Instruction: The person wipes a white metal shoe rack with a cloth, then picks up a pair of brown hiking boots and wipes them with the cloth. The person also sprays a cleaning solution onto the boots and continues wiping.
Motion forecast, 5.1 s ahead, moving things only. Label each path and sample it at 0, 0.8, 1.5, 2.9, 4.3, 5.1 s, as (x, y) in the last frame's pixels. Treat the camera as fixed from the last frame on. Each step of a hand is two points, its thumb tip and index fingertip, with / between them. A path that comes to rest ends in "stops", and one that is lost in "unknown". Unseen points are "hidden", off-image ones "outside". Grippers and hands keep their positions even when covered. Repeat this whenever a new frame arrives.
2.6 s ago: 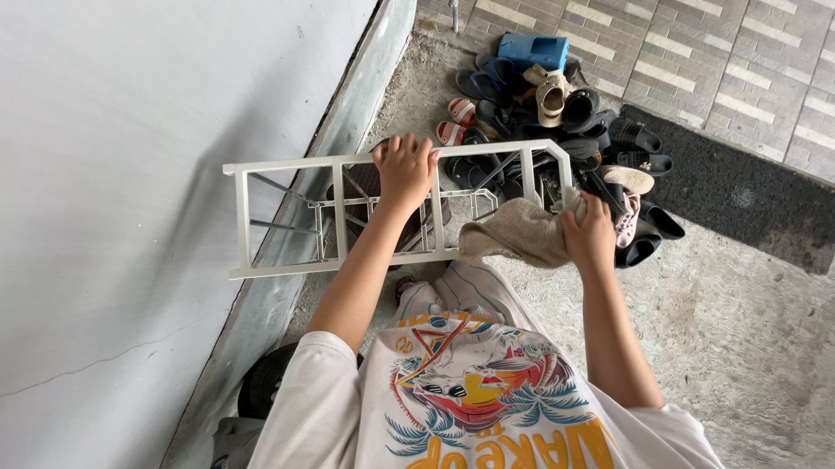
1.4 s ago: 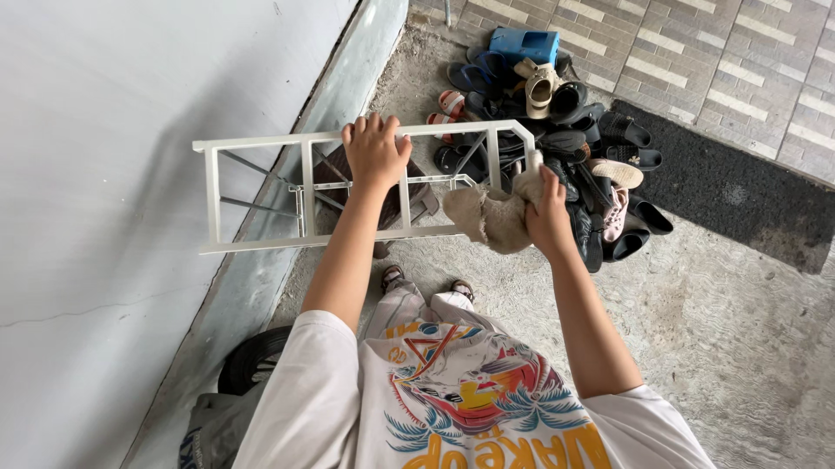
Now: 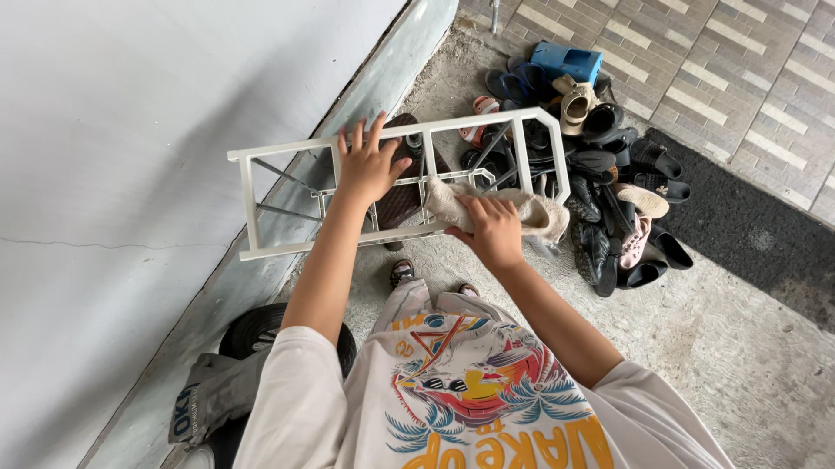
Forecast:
white metal shoe rack: (398, 185) (383, 195) (389, 195) (380, 194) (440, 214) (572, 185)
beige cleaning cloth: (496, 211) (488, 196) (392, 229) (397, 224) (527, 217) (587, 219)
left hand: (409, 161)/(395, 143) (358, 259)/(335, 266) (353, 254)/(332, 261) (346, 253)/(327, 256) (456, 210)/(443, 211) (433, 195)/(434, 201)
right hand: (443, 234)/(462, 198) (440, 205)/(471, 185) (382, 254)/(357, 240) (382, 257)/(368, 233) (530, 220)/(551, 202) (575, 236)/(591, 212)

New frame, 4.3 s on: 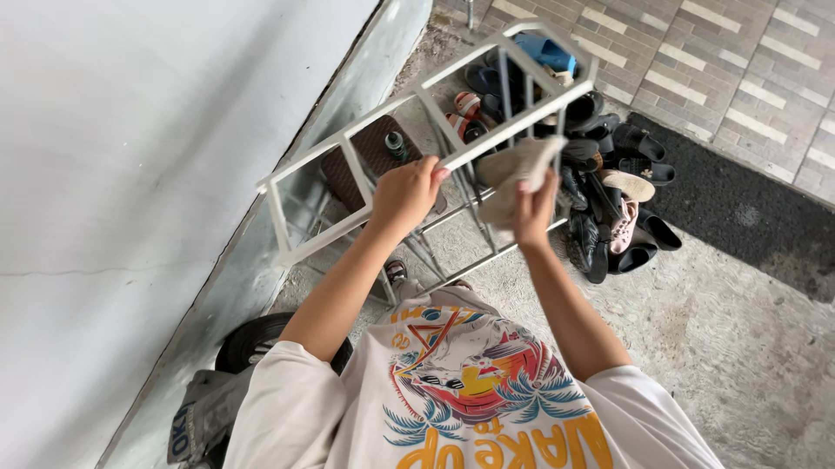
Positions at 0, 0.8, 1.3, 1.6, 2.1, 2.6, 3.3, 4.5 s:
white metal shoe rack: (431, 176) (557, 144) (607, 125) (610, 115) (580, 101) (520, 96) (441, 51) (440, 172)
beige cleaning cloth: (517, 177) (574, 177) (626, 174) (647, 161) (623, 142) (563, 127) (470, 92) (475, 114)
left hand: (447, 167)/(434, 171) (422, 156)/(423, 165) (466, 87)/(447, 57) (419, 20)/(422, 33) (416, 55)/(421, 86) (424, 113)/(417, 124) (408, 128)/(403, 126) (402, 117)/(373, 118)
right hand: (519, 179)/(540, 161) (564, 195)/(578, 170) (607, 187)/(605, 161) (628, 178)/(616, 158) (610, 157)/(599, 144) (555, 125)/(566, 95) (456, 85)/(465, 69) (470, 103)/(478, 97)

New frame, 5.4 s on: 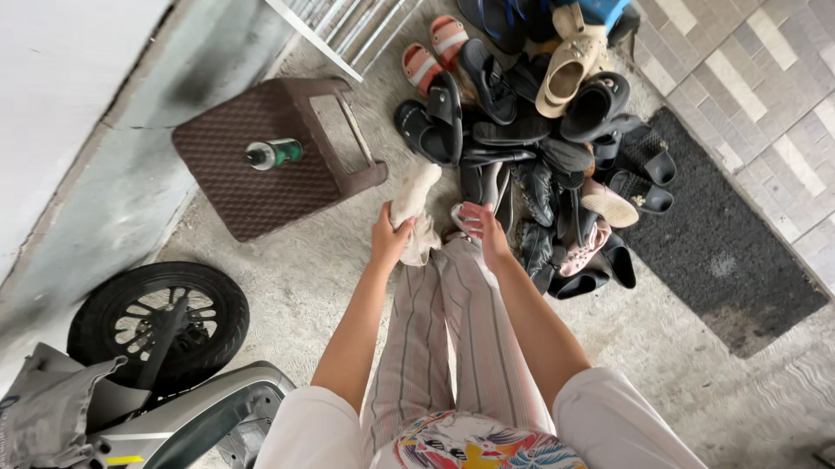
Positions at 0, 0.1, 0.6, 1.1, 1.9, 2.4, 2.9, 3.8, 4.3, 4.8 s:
beige cleaning cloth: (416, 211) (420, 214) (437, 205) (427, 179) (408, 183) (404, 178) (404, 181) (408, 180) (402, 168) (394, 187)
black buckled sandal: (487, 81) (487, 81) (487, 81) (487, 81) (458, 99) (464, 77) (467, 78) (430, 98) (407, 128) (405, 147)
brown hiking boot: hidden hidden hidden hidden hidden hidden hidden (452, 177) (431, 182) (425, 193)
black sandal with treaded sole: (510, 130) (510, 130) (510, 130) (483, 184) (461, 200) stops
left hand: (413, 218)/(401, 204) (418, 220)/(404, 204) (440, 208)/(428, 200) (422, 181)/(416, 169) (408, 186)/(399, 178) (402, 180)/(396, 173) (403, 183)/(395, 175) (408, 181)/(401, 174) (425, 169)/(405, 163) (410, 188)/(394, 178)
right hand: (490, 205)/(466, 204) (490, 210)/(473, 209) (471, 202)/(469, 194) (474, 176)/(468, 155) (454, 150)/(468, 125) (479, 115)/(498, 110) (474, 118)/(475, 113) (457, 143)/(469, 118) (441, 159)/(458, 127) (432, 161)/(429, 129)

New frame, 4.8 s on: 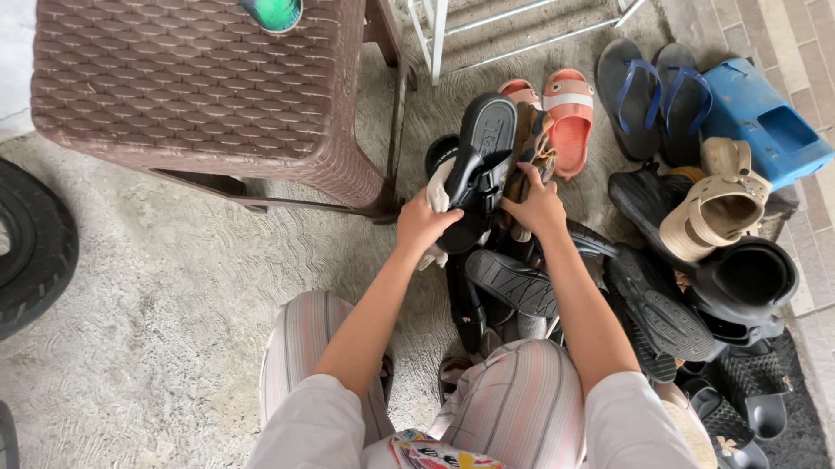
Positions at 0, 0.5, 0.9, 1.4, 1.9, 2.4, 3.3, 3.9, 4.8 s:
beige cleaning cloth: (438, 202) (425, 200) (389, 205) (209, 250) (79, 155) (85, 133) (66, 98) outside outside
black buckled sandal: (479, 169) (473, 177) (462, 139) (288, 109) (144, 59) (117, 44) outside outside outside
brown hiking boot: (527, 159) (561, 115) hidden hidden hidden hidden hidden hidden hidden
brown hiking boot: (541, 156) (564, 137) (656, 133) (460, 24) outside outside (309, 4) outside outside
left hand: (461, 214)/(445, 194) (451, 233)/(431, 202) (448, 227)/(424, 219) (354, 211)/(335, 222) (283, 181)/(281, 193) (273, 178)/(280, 190) (252, 162)/(259, 178) (315, 116)/(328, 136) (275, 130)/(288, 112)
right hand: (503, 207)/(524, 164) (527, 214)/(538, 174) (591, 231)/(596, 181) (538, 231)/(509, 169) (380, 177)/(363, 131) (373, 163)/(336, 142) (394, 170)/(380, 150) (369, 19)/outside (475, 60)/(474, 15)

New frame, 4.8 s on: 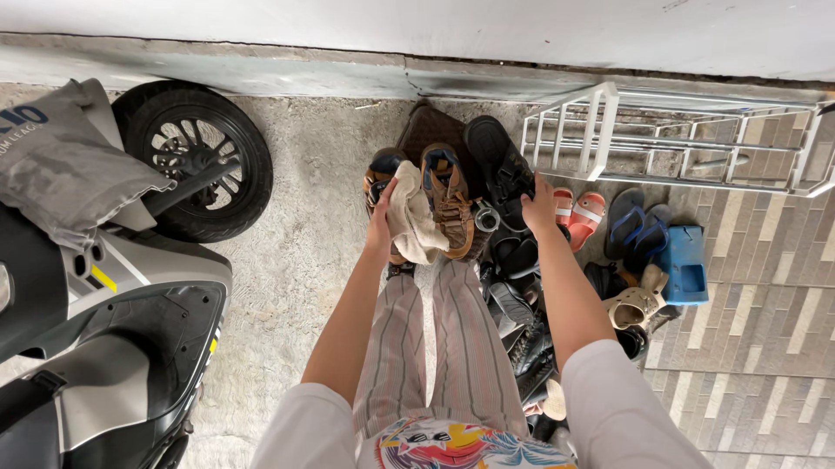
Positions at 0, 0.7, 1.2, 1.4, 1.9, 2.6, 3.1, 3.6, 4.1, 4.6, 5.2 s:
beige cleaning cloth: (414, 215) (456, 206) (488, 178) stops
black buckled sandal: (501, 169) (521, 210) stops
brown hiking boot: (382, 189) (382, 189) (382, 189) (366, 215) (343, 230) (134, 461) outside outside hidden outside outside
green spray bottle: (484, 216) (512, 227) (467, 249) (441, 249) (419, 259) (371, 328) (383, 370) (404, 363) (454, 349) (484, 406) (583, 423)
left hand: (388, 196)/(396, 178) (449, 208)/(440, 176) (405, 206)/(394, 187) (383, 217)/(359, 207) (389, 216)/(382, 214) (363, 236)/(349, 220) (323, 233)/(254, 203) (311, 225)/(276, 179) (337, 233)/(325, 213) (393, 244)/(389, 228) (426, 243)/(425, 222)
right hand: (521, 193)/(537, 164) (490, 228)/(517, 214) (460, 232)/(476, 196) (440, 224)/(450, 196) (434, 227)/(445, 194) (379, 254)/(394, 217) (399, 277)/(436, 233) (413, 275)/(433, 236) (463, 261)/(513, 221) (471, 296)/(503, 250) (586, 318)/(630, 298)

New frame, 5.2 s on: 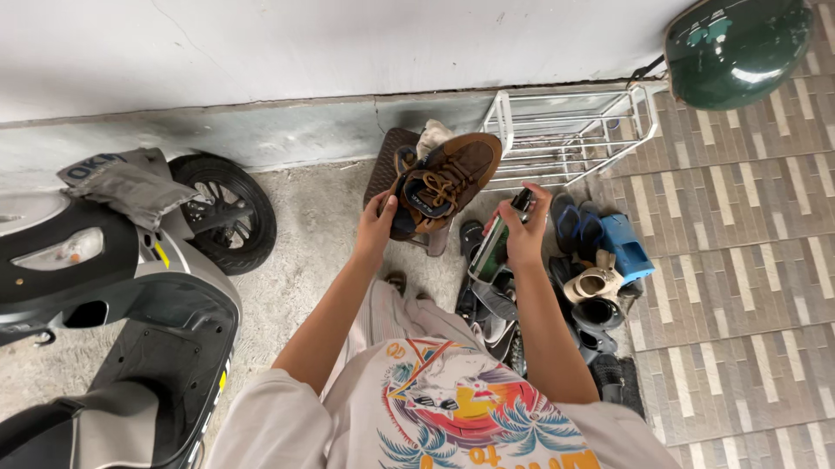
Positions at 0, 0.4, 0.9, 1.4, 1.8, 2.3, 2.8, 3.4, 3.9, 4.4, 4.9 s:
beige cleaning cloth: (433, 137) (433, 137) (433, 137) (433, 137) (433, 137) (433, 137) (433, 137) (433, 137) (499, 101) (499, 105) (549, 93)
brown hiking boot: (446, 182) (442, 170) (419, 139) (398, 177) (395, 186) (407, 165) (416, 144) (427, 114) (435, 113) (434, 117) (461, 141)
green spray bottle: (498, 240) (468, 250) (403, 244) (384, 235) (391, 241) (405, 218) (419, 201) (435, 177) (421, 190) stops
left hand: (392, 197)/(393, 194) (402, 191)/(403, 196) (395, 191)/(394, 173) (354, 175)/(369, 164) (348, 181)/(364, 166) (365, 162)/(373, 151) (385, 150)/(378, 141) (399, 135)/(390, 126) (407, 130)/(398, 122) (402, 126)/(401, 122) (427, 141)/(422, 131)
right hand: (500, 202)/(524, 183) (470, 216)/(494, 197) (399, 216)/(425, 194) (388, 208)/(418, 190) (400, 219)/(435, 205) (416, 189)/(450, 172) (422, 184)/(453, 166) (419, 184)/(441, 157) (462, 187)/(480, 164) (465, 164)/(474, 149) (498, 180)/(520, 158)

